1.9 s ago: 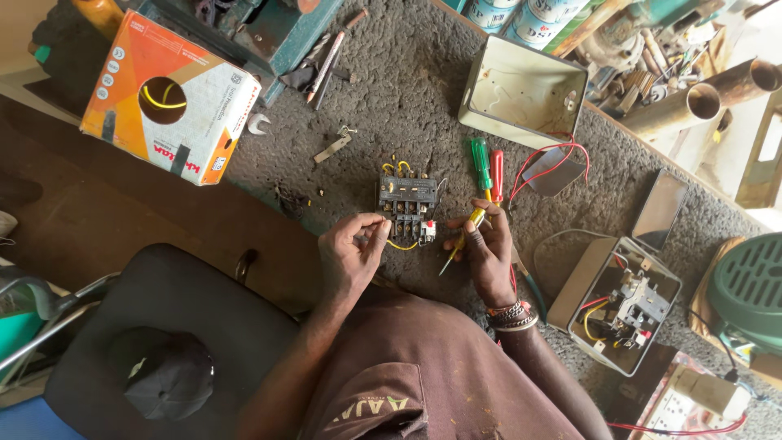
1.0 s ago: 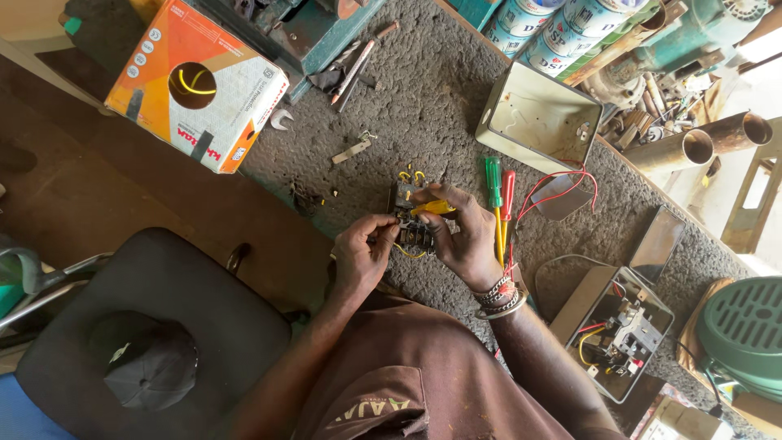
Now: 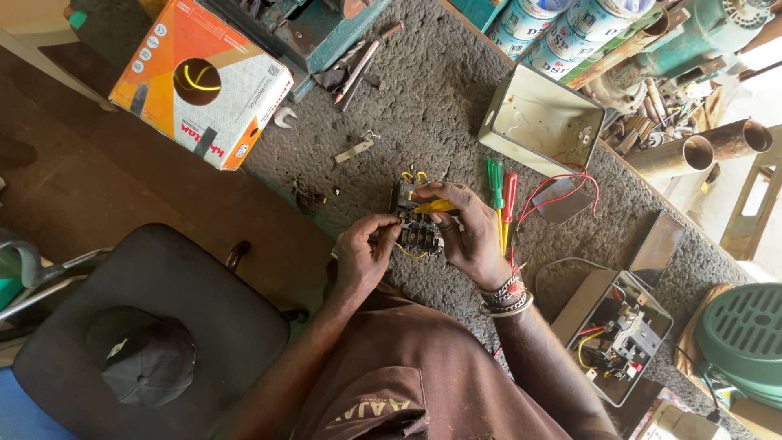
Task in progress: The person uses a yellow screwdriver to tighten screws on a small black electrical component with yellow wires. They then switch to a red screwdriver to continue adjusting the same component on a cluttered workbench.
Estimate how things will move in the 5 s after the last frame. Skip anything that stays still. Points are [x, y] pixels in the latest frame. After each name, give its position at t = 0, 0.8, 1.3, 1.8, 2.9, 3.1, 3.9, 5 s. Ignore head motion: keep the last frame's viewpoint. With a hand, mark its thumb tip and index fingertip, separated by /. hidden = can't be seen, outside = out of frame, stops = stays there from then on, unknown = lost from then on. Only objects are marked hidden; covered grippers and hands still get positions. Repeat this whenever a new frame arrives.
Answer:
yellow screwdriver: [431, 207] [426, 206] [422, 210] [420, 207] [417, 210] [416, 213] [413, 209] [428, 205]
left hand: [398, 227]/[394, 221] [398, 225]/[394, 220] [398, 224]/[396, 218] [398, 223]/[394, 217] [398, 225]/[393, 217] [395, 226]/[387, 201] [396, 228]/[393, 192] [391, 229]/[386, 194]
right hand: [430, 210]/[432, 188] [428, 211]/[427, 181] [417, 216]/[427, 193] [422, 209]/[422, 187] [418, 222]/[434, 204] [411, 220]/[431, 205] [421, 219]/[425, 199] [439, 208]/[432, 193]

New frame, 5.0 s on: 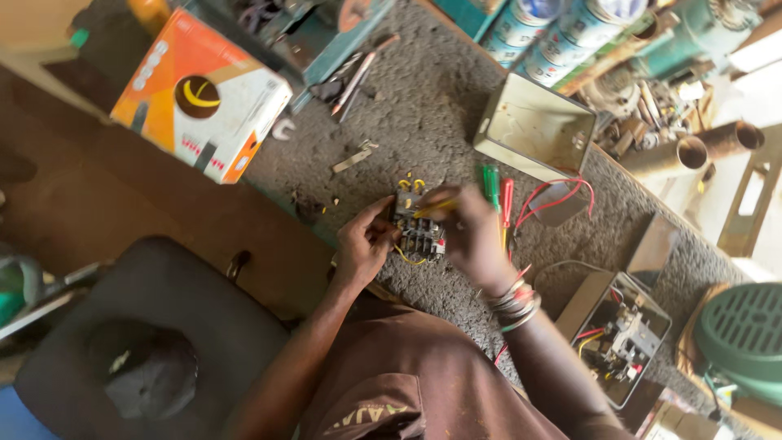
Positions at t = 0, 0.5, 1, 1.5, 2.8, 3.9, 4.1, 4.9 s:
yellow screwdriver: [434, 209] [481, 246] [488, 244] [487, 275] [485, 219] stops
red screwdriver: [506, 224] [506, 224] [506, 224] [506, 224] [517, 220] [519, 186] [512, 161] [519, 157]
black electrical component with yellow wires: [419, 224] [425, 218] [434, 218] [425, 231] [430, 224] [427, 234] [426, 235] [430, 229]
left hand: [396, 232]/[391, 197] [400, 237]/[397, 198] [455, 170]/[466, 165] [452, 208]/[459, 206] [445, 192]/[458, 191] [443, 197]/[451, 198] stops
right hand: [445, 212]/[438, 198] [472, 254]/[471, 232] [484, 242]/[485, 219] [484, 271]/[483, 251] [518, 220]/[530, 201] [530, 205]/[566, 176] [511, 193]/[548, 150] [533, 176]/[562, 148]

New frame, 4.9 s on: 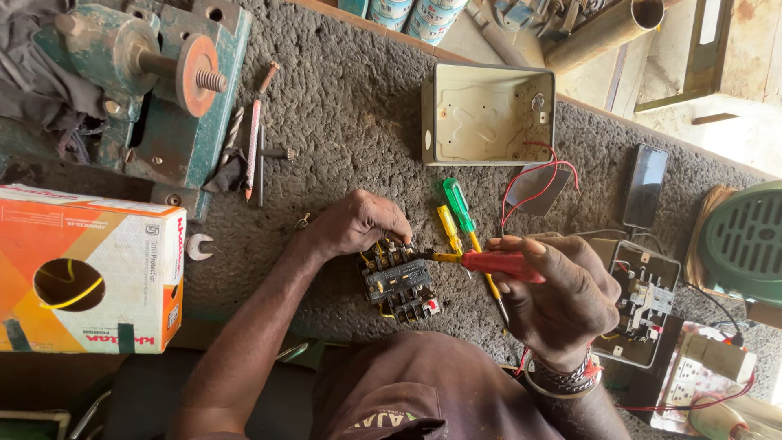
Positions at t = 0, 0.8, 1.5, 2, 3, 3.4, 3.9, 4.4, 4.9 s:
red screwdriver: [473, 260] [471, 265] [458, 282] [462, 279] [466, 274] [467, 272] [462, 269] [463, 272] [478, 275]
left hand: [393, 227]/[410, 236] [393, 227]/[405, 238] [396, 221]/[405, 243] [397, 212]/[406, 234] [409, 225]/[392, 238] [411, 228]/[397, 238] [410, 225]/[399, 235] [410, 235]/[420, 243] [397, 233]/[407, 238]
right hand: [498, 276]/[525, 237] [486, 275]/[515, 244] [472, 306]/[491, 289] [477, 303]/[499, 286] [485, 293]/[509, 269] [484, 296]/[508, 270] [481, 295]/[503, 268] [460, 291]/[493, 267] [475, 287]/[464, 255]

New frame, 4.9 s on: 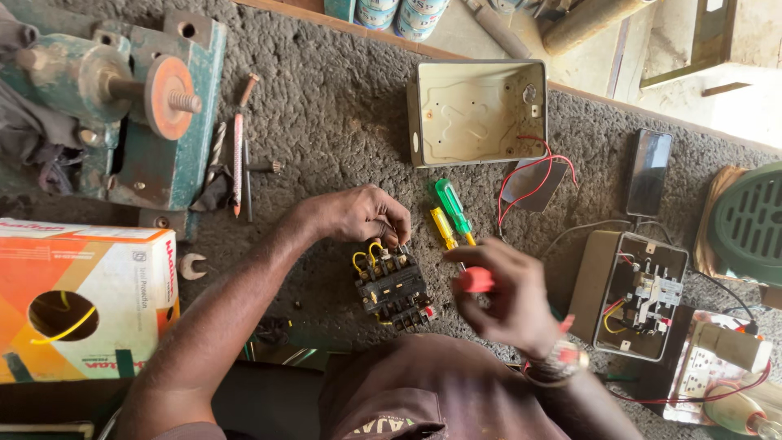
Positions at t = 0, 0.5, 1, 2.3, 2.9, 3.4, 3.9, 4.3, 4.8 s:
red screwdriver: [472, 280] [436, 288] [435, 285] [436, 283] [516, 320] [477, 301] [476, 296] [477, 293] [446, 323]
left hand: [390, 238]/[401, 243] [380, 233]/[399, 245] [378, 233]/[395, 246] [374, 277]/[412, 236] [411, 300]/[406, 233] stops
right hand: [470, 291]/[457, 260] [423, 300]/[416, 255] [423, 300]/[417, 261] [425, 299]/[422, 265] [538, 337]/[572, 318] [498, 310]/[531, 284] [492, 303]/[552, 292] [490, 301]/[554, 291] [445, 339]/[499, 359]

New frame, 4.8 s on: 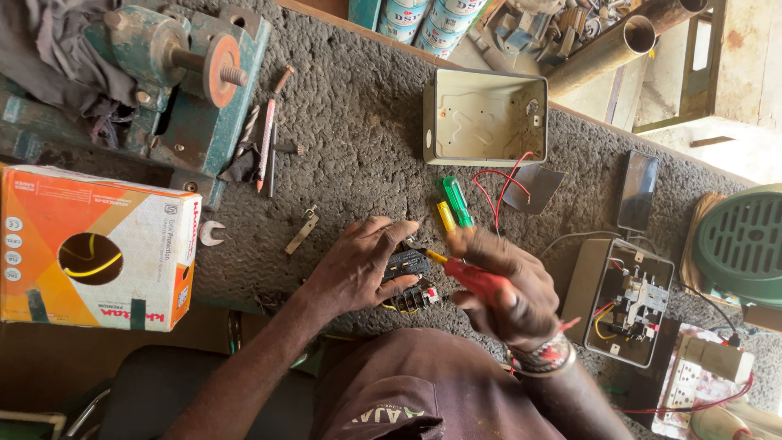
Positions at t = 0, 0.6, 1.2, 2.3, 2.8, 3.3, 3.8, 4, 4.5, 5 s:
red screwdriver: [456, 269] [454, 257] [455, 262] [440, 254] [463, 282] [447, 267] [516, 270] [507, 298] [497, 322] [499, 322]
black electrical component with yellow wires: [403, 269] [401, 270] [404, 268] [403, 274] [399, 265] [394, 266] [398, 273] [388, 288] [398, 296] [401, 293]
left hand: [415, 282]/[410, 221] [414, 282]/[411, 222] [416, 279]/[409, 216] [410, 269]/[401, 247] [406, 281]/[405, 210] [412, 277]/[404, 209] [413, 284]/[416, 231] [426, 288]/[441, 263] [433, 290]/[440, 276] [435, 289]/[437, 272]
right hand: [452, 293]/[504, 287] [442, 265]/[475, 249] [444, 268]/[503, 268] [441, 292]/[430, 281] [447, 313]/[463, 295] [462, 277]/[447, 283] [634, 272]/[536, 281] [613, 280]/[528, 304] [555, 326]/[507, 311] [550, 337]/[511, 319]

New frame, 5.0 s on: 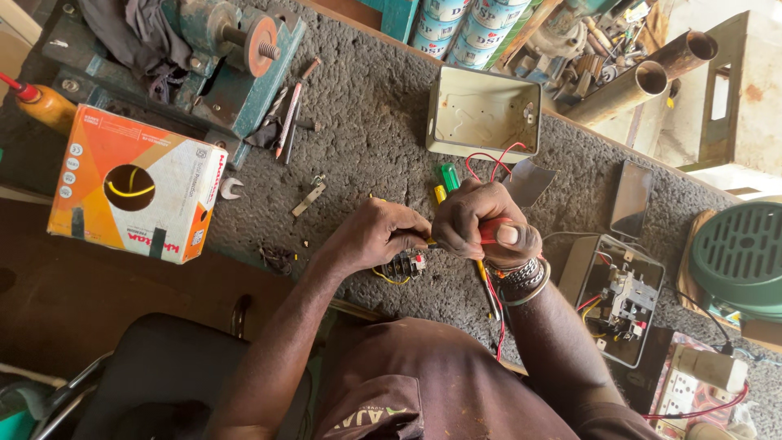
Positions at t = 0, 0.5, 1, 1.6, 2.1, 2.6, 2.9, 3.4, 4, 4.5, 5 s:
red screwdriver: [472, 236] [468, 236] [457, 237] [439, 242] [439, 246] [446, 254] [445, 251] [442, 246] [442, 249] [437, 243] [433, 250]
right hand: [511, 234]/[486, 246] [504, 246]/[485, 251] [506, 230]/[475, 255] [470, 235]/[459, 260] [480, 239]/[447, 255] [485, 244]/[459, 259] [484, 239]/[460, 259] [481, 236]/[455, 257] [474, 246]/[452, 262] [475, 233]/[456, 249] [462, 237]/[451, 262]

